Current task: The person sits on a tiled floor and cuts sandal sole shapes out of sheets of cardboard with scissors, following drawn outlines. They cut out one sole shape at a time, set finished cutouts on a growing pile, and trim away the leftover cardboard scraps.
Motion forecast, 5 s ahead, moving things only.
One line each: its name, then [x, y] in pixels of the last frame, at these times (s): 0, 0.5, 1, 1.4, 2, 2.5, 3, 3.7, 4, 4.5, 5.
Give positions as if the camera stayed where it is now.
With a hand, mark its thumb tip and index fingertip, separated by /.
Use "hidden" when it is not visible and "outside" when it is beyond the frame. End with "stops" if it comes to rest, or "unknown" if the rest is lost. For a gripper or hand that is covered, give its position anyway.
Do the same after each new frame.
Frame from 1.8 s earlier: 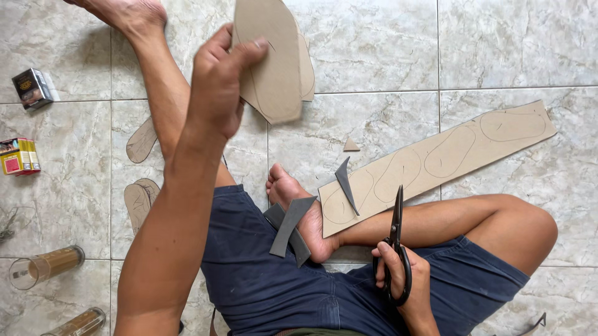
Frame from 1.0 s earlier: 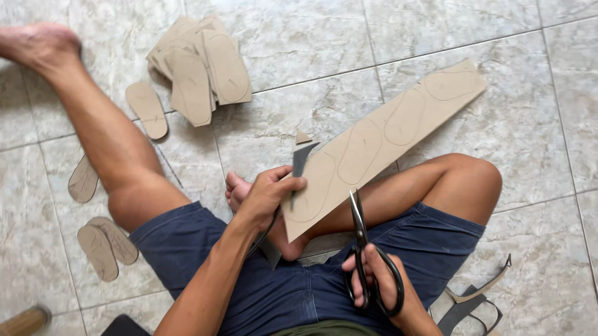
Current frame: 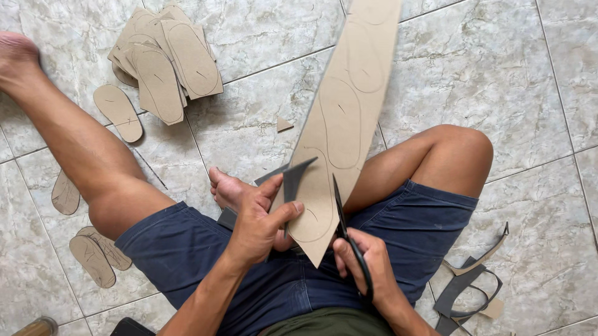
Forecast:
black scissors: [346, 235] [351, 230] [357, 244] [352, 244] [349, 246] [346, 247] [342, 245] [327, 237] [327, 236] [326, 232] [334, 223]
long cardboard strip with sole outlines: [344, 117] [348, 121] [336, 106] [322, 111] [325, 126] [325, 129] [324, 130] [331, 135] [326, 133] [342, 140] [363, 131]
curved dark gray scrap: [293, 178] [266, 168] stops
left hand: [300, 206]/[301, 175] [286, 199]/[287, 175] [313, 185]/[313, 145] [299, 193]/[299, 152] [295, 209]/[297, 165] [296, 220]/[299, 180] [295, 224]/[300, 187] [289, 211]/[298, 188] [287, 209]/[295, 185] [288, 219]/[299, 200] [287, 227]/[300, 215]
right hand: [336, 242]/[335, 253] [346, 232]/[340, 252] [350, 254]/[340, 238] [339, 267]/[340, 261] [340, 273]/[339, 262] [332, 269]/[333, 255] [328, 263]/[333, 263] [328, 237]/[313, 253] [321, 239]/[314, 255] [324, 232]/[323, 256] [334, 219]/[329, 246]

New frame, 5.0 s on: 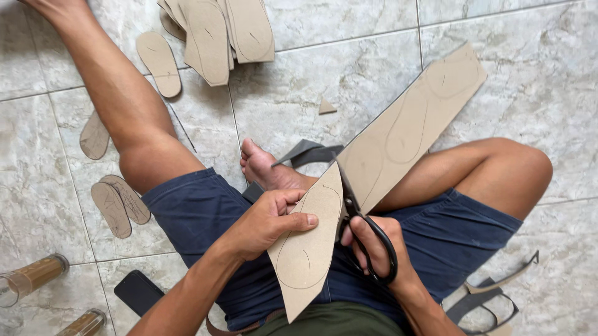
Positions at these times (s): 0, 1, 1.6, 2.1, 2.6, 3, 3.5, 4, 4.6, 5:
black scissors: [357, 219] [379, 209] [393, 220] [363, 234] [369, 239] [356, 225] [363, 202] [343, 211] [375, 197] [371, 192]
long cardboard strip with sole outlines: [406, 131] [397, 135] [365, 144] [395, 116] [408, 138] [394, 159] [396, 145] stops
pointed cardboard sole cutout: [306, 243] outside [248, 15] stops
angular cardboard sole cutout: hidden hidden hidden hidden hidden hidden [298, 206] [284, 140] [266, 117] [172, 20]
left hand: [314, 216]/[326, 205] outside [334, 160]/[340, 143] [318, 188]/[319, 160] [319, 204]/[329, 179] [315, 199]/[318, 175] [307, 173]/[307, 153] [267, 153]/[261, 131] [251, 114]/[233, 93] outside
right hand: [359, 216]/[347, 241] [364, 215]/[358, 221] [386, 222]/[370, 222] [353, 250]/[348, 235] [358, 251]/[354, 256] [359, 235]/[341, 246] [363, 204]/[354, 227] [340, 224]/[326, 194] [368, 197]/[358, 212] [360, 188]/[352, 202]

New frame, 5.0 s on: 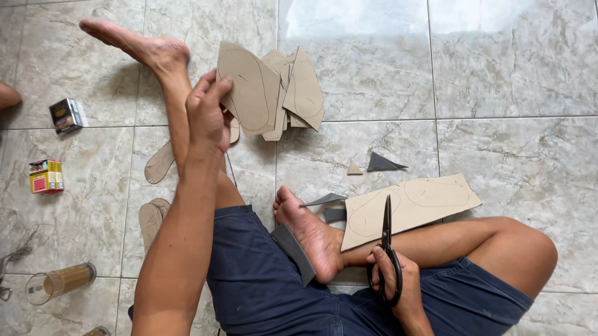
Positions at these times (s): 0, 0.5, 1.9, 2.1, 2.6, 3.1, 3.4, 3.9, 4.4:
black scissors: [386, 250] [385, 249] [370, 272] [370, 278] [372, 287] [376, 289] [378, 292] [373, 286] [380, 287]
angular cardboard sole cutout: [249, 89] [269, 108] [320, 190] [320, 191] [328, 209] [333, 222] [336, 227] [334, 239] [339, 240]
left hand: [230, 67]/[228, 52] [258, 83]/[232, 64] [310, 198]/[309, 177] [307, 197]/[310, 178] [317, 217]/[321, 190] [319, 225]/[323, 196] [322, 232]/[322, 196] [322, 239]/[327, 213] [333, 234]/[334, 214]
right hand: [376, 244]/[367, 258] [372, 246]/[366, 259] [362, 288]/[349, 255] [358, 303]/[357, 280] [352, 293]/[358, 286] [351, 292]/[355, 283] [350, 290]/[355, 281] [359, 301]/[358, 295] [353, 286]/[358, 271]

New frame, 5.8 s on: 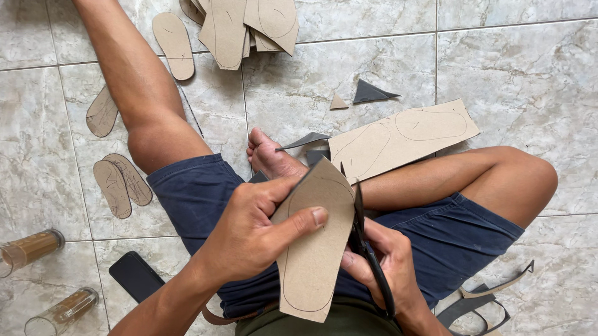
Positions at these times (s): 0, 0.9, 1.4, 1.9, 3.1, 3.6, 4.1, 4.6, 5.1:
black scissors: [363, 241] [362, 252] [363, 251] [357, 237] [402, 214] [391, 230] [384, 227] [383, 220] [376, 212]
long cardboard strip with sole outlines: [402, 138] [402, 138] [402, 138] [402, 138] [423, 152] [402, 112] [421, 127] [374, 154] [358, 139]
angular cardboard sole cutout: [313, 238] [289, 250] [277, 249] [289, 236] [225, 16] stops
curved dark gray scrap: [308, 139] [308, 139] [308, 139] [308, 139] [337, 142] [280, 161] [289, 134] stops
left hand: [319, 216]/[324, 208] [311, 225]/[322, 220] [305, 227]/[315, 225] [314, 217]/[326, 205] [362, 170]/[354, 152] [324, 170]/[330, 149] [291, 151]/[331, 155] [292, 161]/[319, 171] [322, 181]/[328, 153]
right hand: [341, 254]/[338, 233] [344, 267]/[348, 256] [351, 272]/[362, 270] [348, 251]/[351, 258] [389, 215]/[374, 216] [397, 248]/[367, 229] [424, 251]/[352, 238] [361, 232]/[385, 214] [367, 223]/[359, 214]

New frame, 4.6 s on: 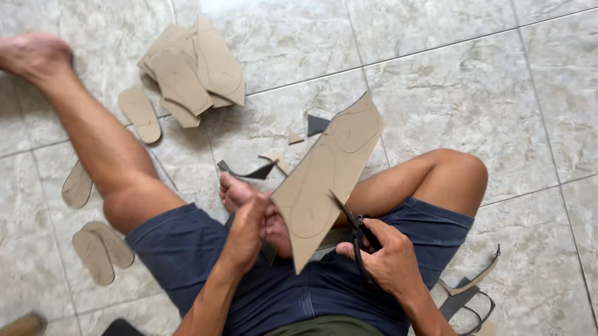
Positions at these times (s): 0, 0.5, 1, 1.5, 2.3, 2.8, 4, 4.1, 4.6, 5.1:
black scissors: [358, 231] [352, 226] [344, 240] [342, 235] [334, 239] [327, 235] [337, 254] [339, 254] [339, 258] [346, 267]
long cardboard strip with sole outlines: [329, 173] [314, 162] [315, 154] [340, 156] [308, 157] stops
pointed cardboard sole cutout: hidden hidden hidden [281, 228] [237, 153] [248, 180] [281, 206] [286, 211] [289, 227] [296, 239]
left hand: [263, 194]/[292, 198] [293, 206]/[295, 181] [280, 215]/[279, 188] [278, 229]/[283, 206] [238, 169]/[237, 153] [261, 191]/[260, 178] [266, 204]/[272, 194] [273, 211]/[276, 198] [277, 222]/[287, 209] [285, 230]/[296, 217]
right hand: [340, 246]/[359, 226] [345, 238]/[338, 232] [330, 256]/[333, 253] [351, 246]/[331, 253] [337, 252]/[318, 244] [323, 248]/[312, 231] [322, 267]/[325, 259] [320, 264]/[318, 249] [324, 267]/[331, 264] [319, 269]/[327, 258]

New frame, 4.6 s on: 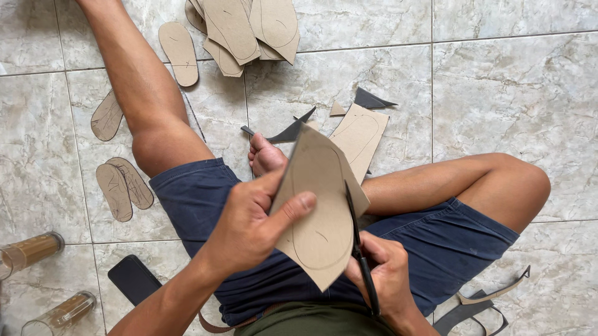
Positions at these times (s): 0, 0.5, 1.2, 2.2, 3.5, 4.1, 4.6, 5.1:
black scissors: [359, 247] [364, 259] [374, 214] [388, 212] [359, 224] [368, 238] [373, 241] [368, 241]
long cardboard strip with sole outlines: [360, 136] [360, 136] [360, 136] [363, 147] [327, 139] [338, 153] [337, 166] [339, 184]
pointed cardboard sole cutout: [319, 207] [324, 221] [311, 173] [287, 7] stops
left hand: [309, 200]/[319, 188] [316, 210]/[327, 198] [310, 172]/[311, 145] [343, 134]/[346, 123] [325, 171]/[329, 175] [327, 194]/[333, 201] [310, 179]/[316, 187] [320, 195]/[326, 200]
right hand: [341, 253]/[348, 251] [337, 254]/[345, 245] [364, 216]/[356, 231] [377, 212]/[364, 217] [349, 240]/[341, 207] [356, 260]/[357, 244] [357, 253]/[361, 252] [352, 253]/[355, 242]

